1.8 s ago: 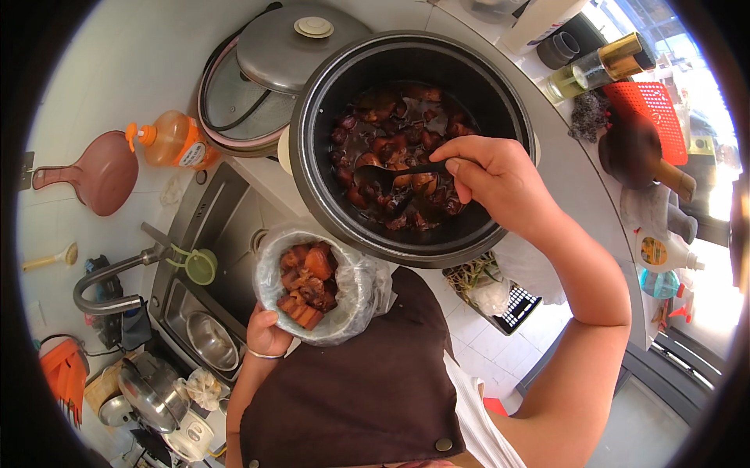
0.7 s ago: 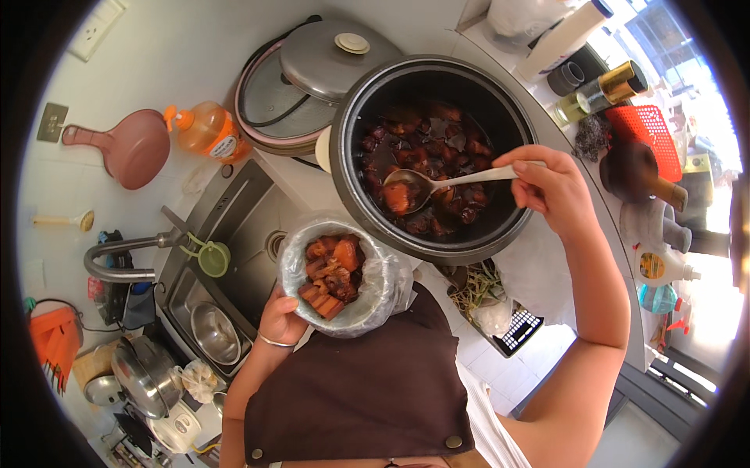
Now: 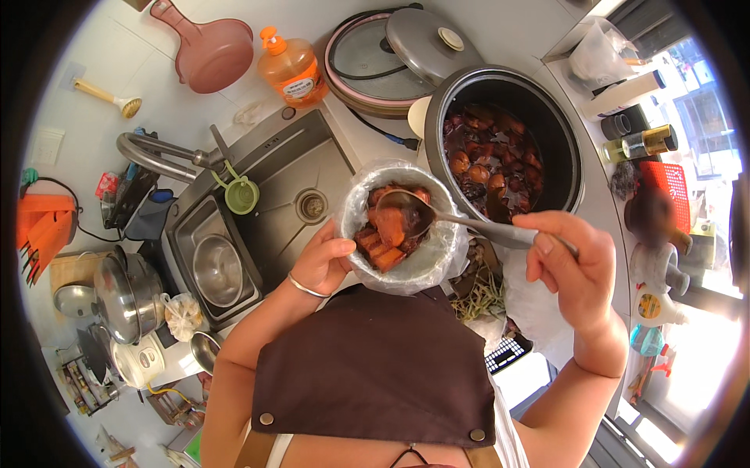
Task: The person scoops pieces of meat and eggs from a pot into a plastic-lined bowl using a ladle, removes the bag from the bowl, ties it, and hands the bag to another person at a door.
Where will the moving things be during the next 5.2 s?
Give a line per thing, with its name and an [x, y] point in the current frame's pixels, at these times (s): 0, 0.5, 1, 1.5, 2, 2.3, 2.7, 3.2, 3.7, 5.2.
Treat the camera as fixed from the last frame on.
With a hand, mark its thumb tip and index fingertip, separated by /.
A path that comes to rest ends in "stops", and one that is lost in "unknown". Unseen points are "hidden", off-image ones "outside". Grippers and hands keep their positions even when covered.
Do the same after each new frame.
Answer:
plastic-lined bowl: [398, 227] [383, 211] [392, 206] [390, 206] [392, 208] [392, 207] [393, 208] [407, 208] [410, 209] [378, 224]
metal ladle: [457, 220] [453, 222] [542, 144] [533, 147] [539, 147] [527, 144] [529, 147] [500, 180] [485, 210] [480, 168]
braised meat chunk: [391, 225] [409, 225] [415, 222] [413, 223] [416, 224] [416, 223] [421, 225] [432, 224] [435, 230] [393, 246]
left hand: [349, 242]/[366, 210] [337, 232]/[358, 201] [342, 225]/[367, 196] [340, 224]/[369, 197] [340, 226]/[368, 198] [339, 226]/[365, 197] [340, 225]/[367, 200] [352, 221]/[375, 195] [353, 224]/[378, 195] [326, 241]/[350, 218]
right hand: [542, 239]/[524, 225] [529, 296]/[515, 271] [594, 165]/[581, 157] [573, 156]/[565, 151] [571, 153]/[562, 150] [571, 160]/[562, 153] [581, 168]/[571, 163] [590, 197]/[570, 190] [566, 290]/[552, 267] [498, 206]/[499, 186]

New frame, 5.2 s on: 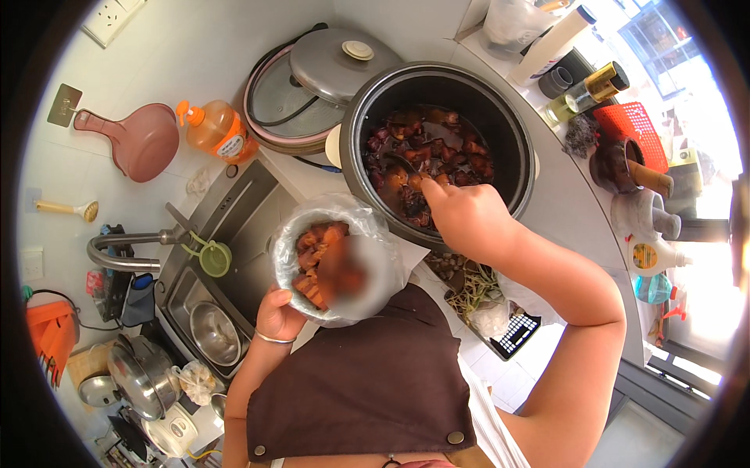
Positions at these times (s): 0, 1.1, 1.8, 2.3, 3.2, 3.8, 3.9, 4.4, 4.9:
metal ladle: [412, 179] [447, 173] [460, 172] [410, 208] [370, 251] [466, 170] [451, 173] [441, 166] [438, 167]
braised meat chunk: [353, 278] [356, 278] [360, 273] [370, 269] [368, 274] [361, 279] [361, 279] [358, 274] [360, 269]
braised egg: [396, 178] [401, 182] [414, 173] [346, 222] [305, 262] [294, 271] [295, 272] [294, 268] [295, 260]
right hand: [443, 211]/[438, 191] [492, 158]/[478, 160] [523, 160]/[507, 159] [511, 178]/[484, 178] [479, 291]/[449, 267] [526, 171]/[511, 168] [500, 164]/[487, 164] [468, 153]/[461, 155] [489, 152]/[478, 154]

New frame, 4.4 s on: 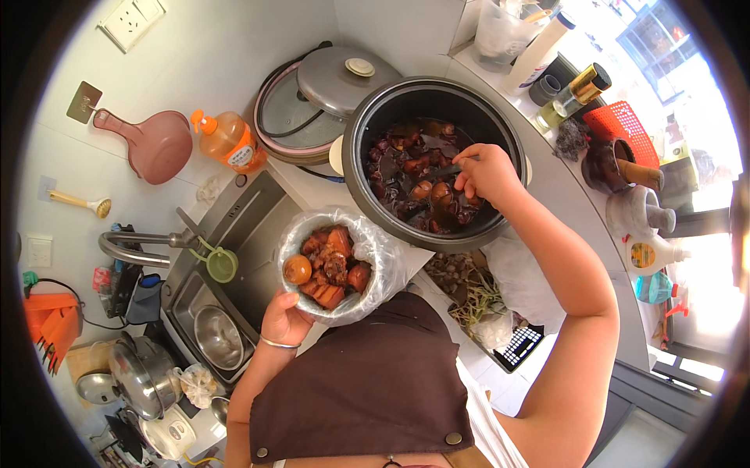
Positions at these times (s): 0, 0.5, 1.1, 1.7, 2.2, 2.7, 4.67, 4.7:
plastic-lined bowl: [336, 266] [335, 260] [342, 253] [345, 256] [337, 249] [322, 271] hidden hidden
metal ladle: [437, 174] [434, 176] [445, 169] [393, 209] [453, 172] [461, 186] [410, 178] [412, 179]
braised meat chunk: [359, 276] [360, 271] [372, 264] [375, 269] [364, 264] [341, 283] hidden hidden
braised egg: [298, 270] [298, 263] [306, 255] [308, 257] [296, 251] [285, 274] hidden hidden
left hand: [294, 295]/[311, 263] [294, 288]/[309, 256] [299, 282]/[318, 252] [301, 285]/[320, 252] [291, 279]/[314, 243] [284, 297]/[303, 265] unknown
right hand: [462, 161]/[456, 163] [483, 160]/[472, 162] [523, 146]/[507, 149] [479, 187]/[460, 187] [530, 165]/[514, 166] [500, 214]/[475, 190] [443, 200]/[436, 185] [440, 203]/[432, 187]

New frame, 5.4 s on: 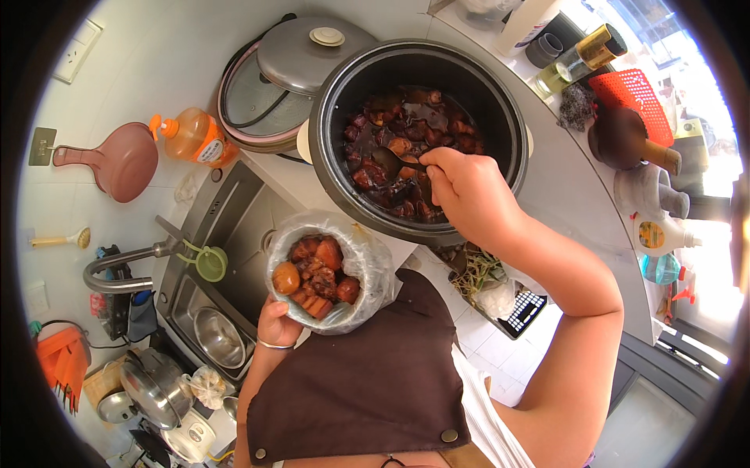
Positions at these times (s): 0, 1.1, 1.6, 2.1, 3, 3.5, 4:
metal ladle: [405, 164] [417, 151] [425, 150] [424, 183] [420, 201] [328, 273] [349, 276]
braised meat chunk: [348, 289] [343, 287] [347, 284] [346, 283] [353, 269] [360, 286] [361, 286]
oblong braised meat piece: hidden [371, 165] [372, 154] [368, 180] [345, 196] [300, 261] [303, 237]
right hand: [432, 169]/[424, 159] [461, 136]/[448, 139] [495, 135]/[480, 136] [494, 174]/[477, 171] [532, 194]/[503, 186] [447, 309]/[392, 296] [449, 321]/[410, 309]

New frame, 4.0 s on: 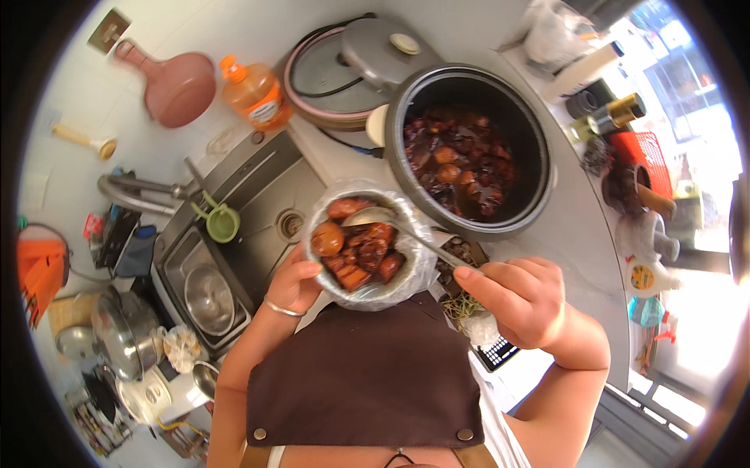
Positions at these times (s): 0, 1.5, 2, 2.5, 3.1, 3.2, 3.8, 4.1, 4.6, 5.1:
plastic-lined bowl: [364, 247] [341, 244] [340, 248] [342, 245] [342, 246] [342, 247] [344, 247] stops
metal ladle: [412, 236] [494, 166] [469, 137] [507, 143] [528, 138] [512, 135] [485, 133] [476, 135] [484, 131] [470, 120]
braised meat chunk: [390, 267] [360, 263] [359, 267] [360, 264] [362, 265] [362, 265] [364, 264] [364, 266] stops
braised egg: [327, 239] [304, 240] [303, 244] [303, 241] [305, 241] [305, 241] [308, 242] stops
oblong braised meat piece: [347, 208] [321, 212] [319, 215] [319, 213] [322, 213] [322, 213] [324, 215] [325, 216] stops
left hand: [315, 266]/[332, 231] [299, 263]/[316, 234] stops
right hand: [487, 295]/[467, 269] [543, 190]/[533, 172] [502, 167]/[480, 139] [542, 195]/[536, 164] [552, 195]/[545, 167] [543, 193]/[534, 164] [517, 168]/[512, 151] [508, 164]/[503, 148] [523, 160]/[519, 145] [495, 142]/[481, 126]

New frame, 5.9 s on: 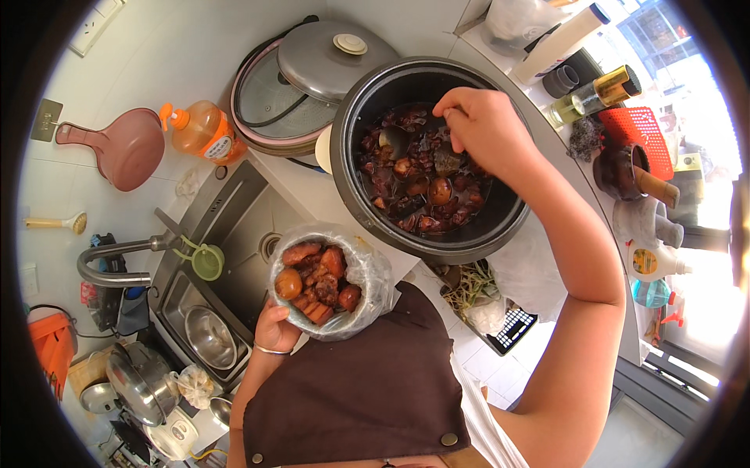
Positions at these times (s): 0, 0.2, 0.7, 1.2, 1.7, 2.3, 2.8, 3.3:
plastic-lined bowl: [326, 281] [326, 281] [325, 280] [322, 273] [329, 270] [335, 283] [321, 307] [304, 326]
metal ladle: [412, 131] [403, 140] [408, 154] [433, 163] [389, 241] [400, 276] [497, 207] [501, 176]
braised meat chunk: [349, 297] [349, 298] [347, 296] [345, 288] [359, 288] [362, 292] [340, 309] [321, 320]
braised egg: [288, 283] [288, 282] [286, 281] [284, 275] [292, 273] [295, 287] [294, 319] [290, 342]
oblong braised meat piece: [300, 253] [302, 252] [300, 250] [296, 243] [305, 239] [300, 255] [291, 295] [279, 324]
small braised meat piece: hidden hidden hidden [389, 151] [323, 234] [329, 271] [314, 303] hidden
left hand: [285, 310]/[299, 274] [285, 308]/[299, 271] [283, 308]/[298, 272] [280, 301]/[297, 265] [286, 302]/[300, 262] [295, 318]/[306, 277] [303, 341]/[304, 308] [303, 358]/[298, 329]
right hand: [451, 114]/[444, 116] [429, 130]/[429, 132] [433, 154]/[428, 153] [499, 162]/[484, 158] [489, 276]/[471, 252] [502, 303]/[488, 292] [536, 247]/[523, 225] [553, 221]/[544, 201]

